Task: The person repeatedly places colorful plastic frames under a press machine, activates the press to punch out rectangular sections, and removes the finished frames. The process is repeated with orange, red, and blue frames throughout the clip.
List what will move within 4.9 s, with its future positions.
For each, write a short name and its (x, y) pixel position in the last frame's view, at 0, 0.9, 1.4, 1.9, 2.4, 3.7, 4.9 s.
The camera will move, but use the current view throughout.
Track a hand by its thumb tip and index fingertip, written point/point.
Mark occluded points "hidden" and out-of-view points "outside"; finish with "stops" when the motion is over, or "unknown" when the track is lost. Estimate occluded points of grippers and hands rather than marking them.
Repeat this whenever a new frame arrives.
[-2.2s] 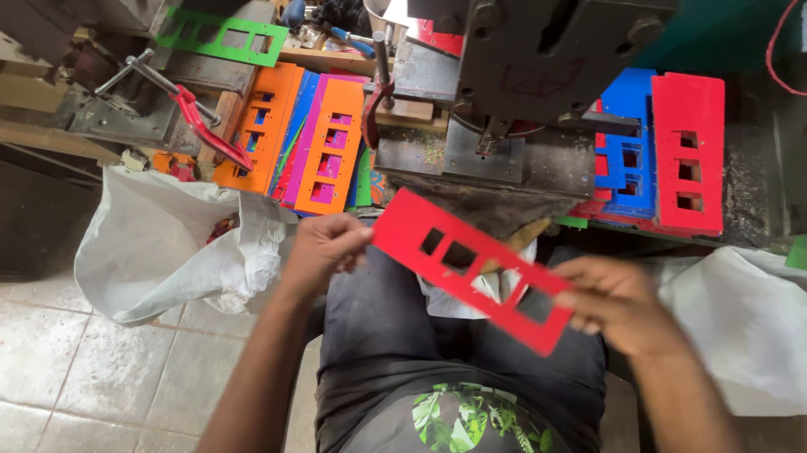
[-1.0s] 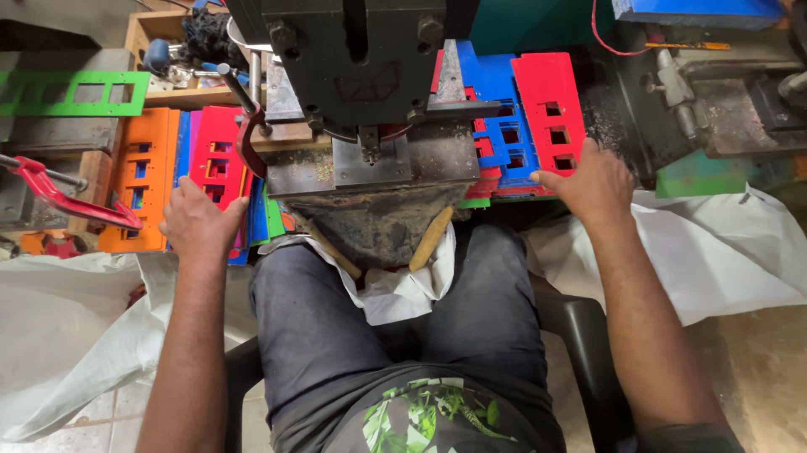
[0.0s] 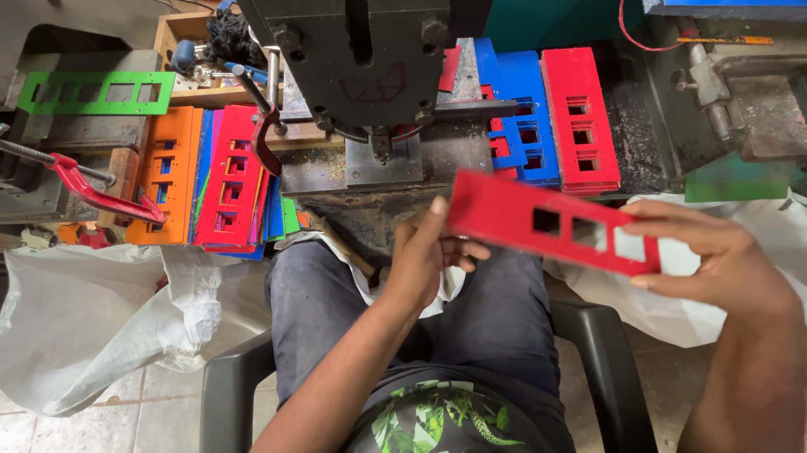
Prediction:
red plastic frame: (552, 225) (487, 144) (484, 141) (481, 142) (479, 142) (416, 149) (417, 148)
left hand: (441, 209)/(469, 212) (418, 219)/(406, 168) (415, 219)/(404, 167) (411, 220)/(400, 167) (409, 221)/(397, 167) (346, 222)/(334, 173) (345, 224)/(333, 173)
right hand: (639, 286)/(629, 228) (550, 174)/(562, 142) (549, 164)/(574, 126) (545, 164)/(570, 126) (544, 166)/(567, 127) (476, 169)/(499, 134) (476, 168)/(497, 134)

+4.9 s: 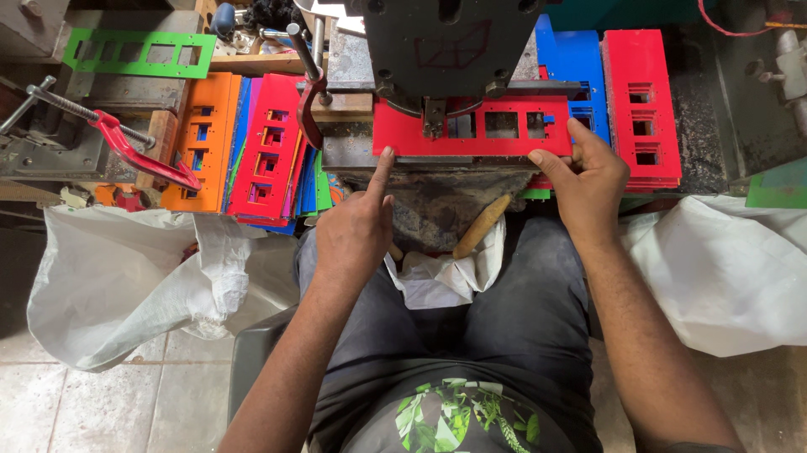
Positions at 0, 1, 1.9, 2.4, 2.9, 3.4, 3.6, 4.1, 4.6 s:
red plastic frame: (472, 126) (470, 127) (474, 126) (474, 119) (473, 115) (474, 114) (476, 113) (444, 226) (212, 139)
left hand: (389, 203)/(383, 147) (389, 204)/(382, 147) (389, 202)/(386, 147) (374, 149)/(370, 153) (376, 128)/(383, 158) (376, 128)/(383, 155) (376, 128)/(383, 155) (336, 206)/(339, 228) (216, 184)/(197, 172)
right hand: (536, 151)/(563, 115) (535, 154)/(560, 119) (539, 154)/(565, 117) (569, 131)/(573, 113) (563, 109)/(571, 88) (565, 106)/(572, 88) (565, 106)/(573, 88) (542, 234)/(538, 224) (237, 202)/(237, 209)

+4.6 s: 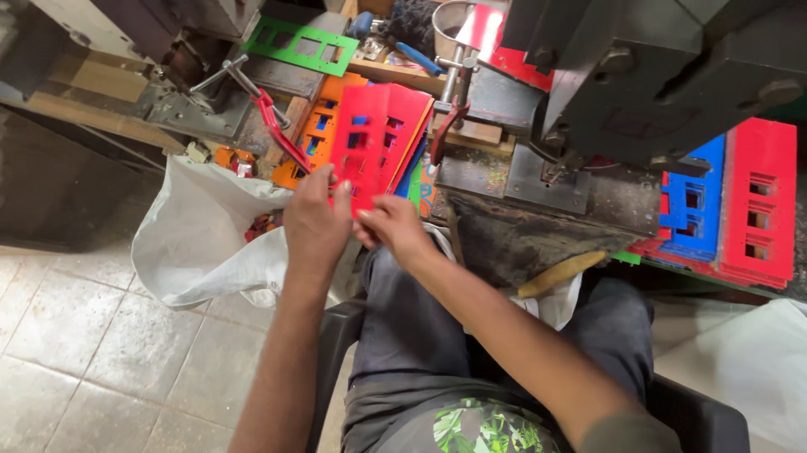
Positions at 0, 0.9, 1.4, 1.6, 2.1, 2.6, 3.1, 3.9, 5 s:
red plastic frame: (359, 148) (330, 141) stops
red plastic frame: (759, 201) (761, 201) (799, 247) (718, 305) (666, 217) (664, 201) (662, 202) (660, 200) (592, 183)
left hand: (344, 186)/(329, 171) (367, 171)/(358, 167) (579, 286)/(573, 284) (637, 258)/(645, 269) (604, 226)/(592, 229) (581, 258)/(595, 211) (570, 261)/(587, 211) (575, 263)/(580, 210) (502, 248)/(508, 190)
right hand: (354, 205)/(352, 211) (722, 251)/(794, 243) outside outside (751, 270)/(766, 240) (732, 251)/(761, 224) (738, 249)/(790, 214) (731, 248)/(786, 215) (655, 229)/(696, 194)

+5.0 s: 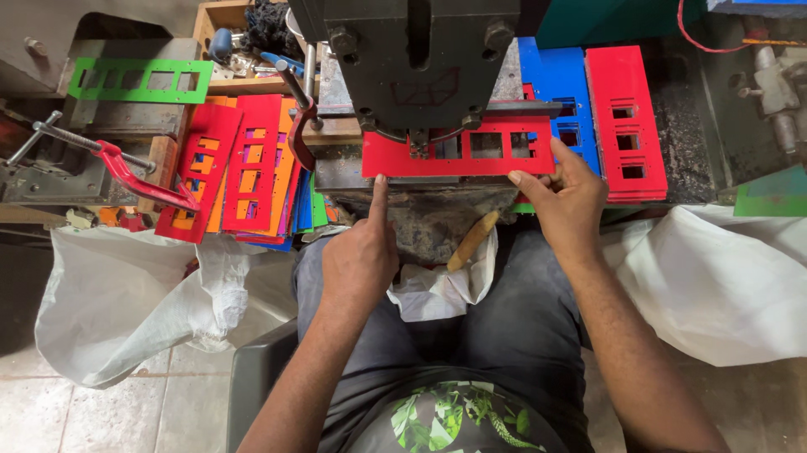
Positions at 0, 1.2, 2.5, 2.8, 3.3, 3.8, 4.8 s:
red plastic frame: (627, 122) (627, 122) (625, 122) (648, 119) (660, 254) (595, 205) (673, 165)
left hand: (389, 231)/(374, 175) (390, 229)/(374, 175) (391, 232)/(374, 178) (407, 237)/(390, 194) (556, 237)/(571, 240) (517, 197)/(531, 207) (482, 159)/(510, 172)
right hand: (515, 175)/(540, 134) (516, 174)/(545, 134) (597, 186)/(644, 168) (645, 167)/(684, 154) (748, 318)/(761, 277) (696, 231)/(680, 223) (758, 220)/(756, 203)

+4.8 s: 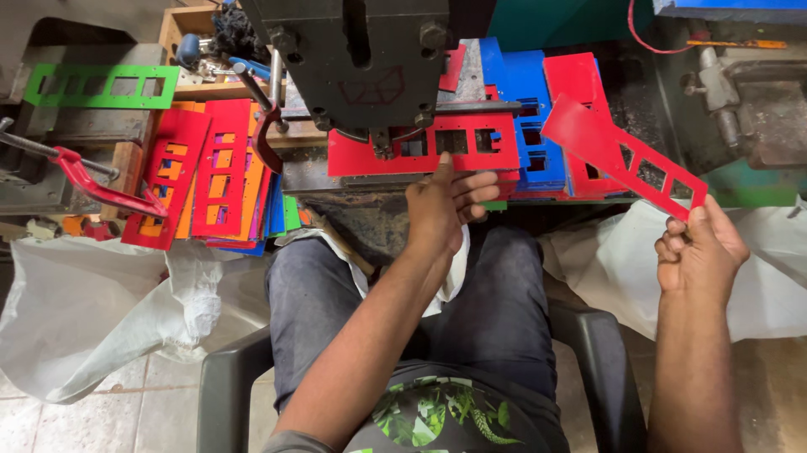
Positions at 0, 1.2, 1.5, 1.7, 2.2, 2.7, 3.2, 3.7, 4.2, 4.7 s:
red plastic frame: (424, 143) (254, 227) (208, 207) (223, 181) (212, 164) (214, 161) (210, 161) stops
red plastic frame: (624, 159) (537, 172) (550, 173) (539, 174) (534, 176) (547, 177) (545, 180) (506, 171) (489, 150) (482, 147)
left hand: (440, 155)/(468, 168) (284, 247)/(310, 260) (212, 226)/(203, 244) (211, 198)/(187, 208) (275, 158)/(209, 131) (243, 161)/(208, 136) (236, 155)/(206, 133) (408, 223)/(405, 207) (440, 213)/(421, 176) (421, 217)/(417, 179)
right hand: (700, 207)/(699, 191) (620, 194)/(620, 168) (630, 199)/(627, 176) (620, 197)/(616, 177) (611, 201)/(608, 181) (625, 202)/(623, 181) (629, 205)/(627, 184) (586, 184)/(589, 155) (556, 174)/(579, 131) (550, 170)/(575, 133)

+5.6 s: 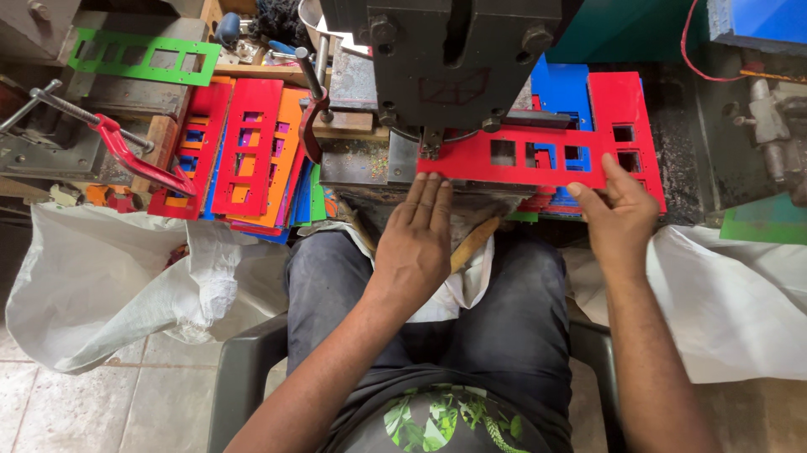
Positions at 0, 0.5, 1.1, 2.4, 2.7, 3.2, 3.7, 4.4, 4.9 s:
red plastic frame: (512, 156) (463, 151) (460, 154) (461, 157) (460, 157) (459, 157) (460, 157) (463, 157) (467, 156)
left hand: (445, 224)/(440, 181) (395, 219)/(389, 174) (395, 227)/(390, 184) (393, 223)/(389, 186) (392, 223)/(388, 186) (389, 224)/(388, 186) (388, 225)/(387, 186) (389, 226)/(385, 185) (378, 179)/(366, 160)
right hand: (573, 186)/(602, 152) (524, 181)/(553, 146) (521, 184)/(553, 152) (520, 185)/(549, 149) (521, 184)/(549, 151) (519, 186)/(548, 153) (520, 185)/(547, 154) (541, 174)/(556, 151) (557, 154)/(559, 138)

